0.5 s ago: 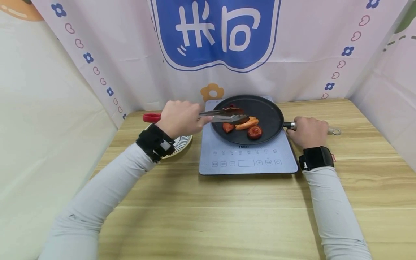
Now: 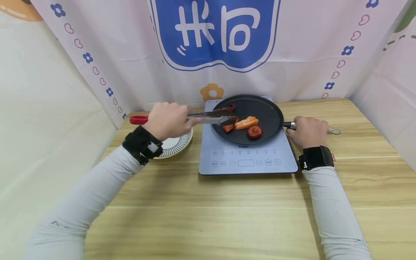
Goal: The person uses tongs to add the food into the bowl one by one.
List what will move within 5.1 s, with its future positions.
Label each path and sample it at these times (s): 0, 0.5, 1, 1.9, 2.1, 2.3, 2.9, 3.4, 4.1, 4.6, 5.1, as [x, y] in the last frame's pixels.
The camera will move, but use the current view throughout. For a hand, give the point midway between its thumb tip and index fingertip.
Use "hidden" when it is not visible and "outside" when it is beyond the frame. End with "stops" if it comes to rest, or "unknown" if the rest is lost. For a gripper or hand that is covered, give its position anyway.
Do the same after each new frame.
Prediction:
metal tongs with red handle: [187, 118] [174, 119] [163, 121] [149, 126] [146, 127] [140, 128] [132, 133] [124, 133] [114, 135] [112, 138] [112, 140]
left hand: [187, 122] [176, 123] [164, 126] [153, 131] [150, 132] [146, 132] [138, 137] [130, 137] [120, 139] [118, 142] [118, 143]

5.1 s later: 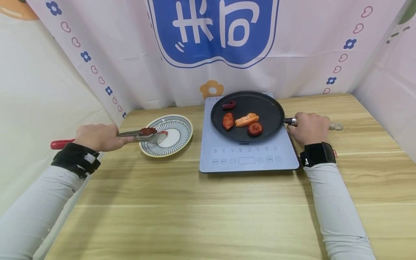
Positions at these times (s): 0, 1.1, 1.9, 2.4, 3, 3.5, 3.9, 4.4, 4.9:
metal tongs with red handle: [111, 139] [112, 138] [114, 136] [114, 136] [114, 136] [115, 135] [115, 134] [116, 133] [119, 132]
left hand: [117, 143] [118, 142] [122, 141] [122, 141] [121, 140] [122, 138] [122, 139] [124, 138] [126, 136]

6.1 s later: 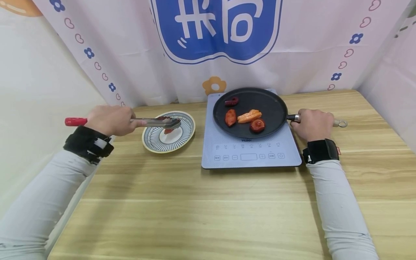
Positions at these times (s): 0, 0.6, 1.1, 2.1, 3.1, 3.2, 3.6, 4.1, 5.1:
metal tongs with red handle: [126, 122] [128, 119] [130, 117] [137, 113] [150, 108] [152, 108] [156, 106] [161, 104] [184, 97]
reddish-brown chicken wing: [170, 127] [173, 125] [174, 124] [179, 120] [191, 116] [192, 116] [196, 115] [201, 112] [223, 108]
left hand: [133, 127] [135, 125] [137, 123] [144, 119] [155, 114] [157, 114] [160, 113] [165, 111] [187, 104]

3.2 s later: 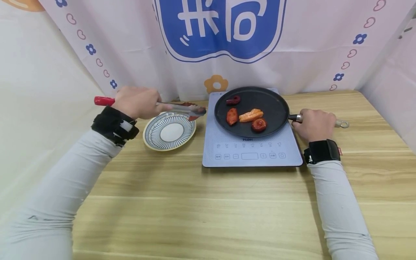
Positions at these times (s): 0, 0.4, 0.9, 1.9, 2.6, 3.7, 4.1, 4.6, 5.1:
metal tongs with red handle: [153, 106] [158, 104] [163, 103] [186, 96] [199, 92] [217, 91] [221, 93] [222, 96] [220, 97]
reddish-brown chicken wing: [194, 115] [198, 113] [203, 111] [224, 107] [234, 103] [245, 100] [247, 100] [248, 101] [250, 102]
left hand: [159, 112] [162, 111] [166, 109] [189, 102] [200, 99] [217, 94] [221, 96] [224, 95] [220, 100]

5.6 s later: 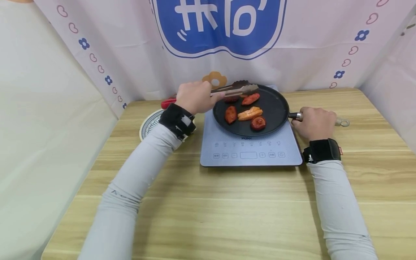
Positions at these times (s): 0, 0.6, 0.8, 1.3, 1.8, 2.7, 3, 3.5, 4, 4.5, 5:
metal tongs with red handle: [212, 95] [201, 98] [199, 99] [193, 106] [184, 114] [167, 121] [163, 127] [155, 131] [157, 130] [158, 128] hidden
left hand: [209, 100] [199, 104] [197, 105] [192, 109] [183, 119] [165, 125] [160, 130] [153, 134] [155, 134] [156, 135] unknown

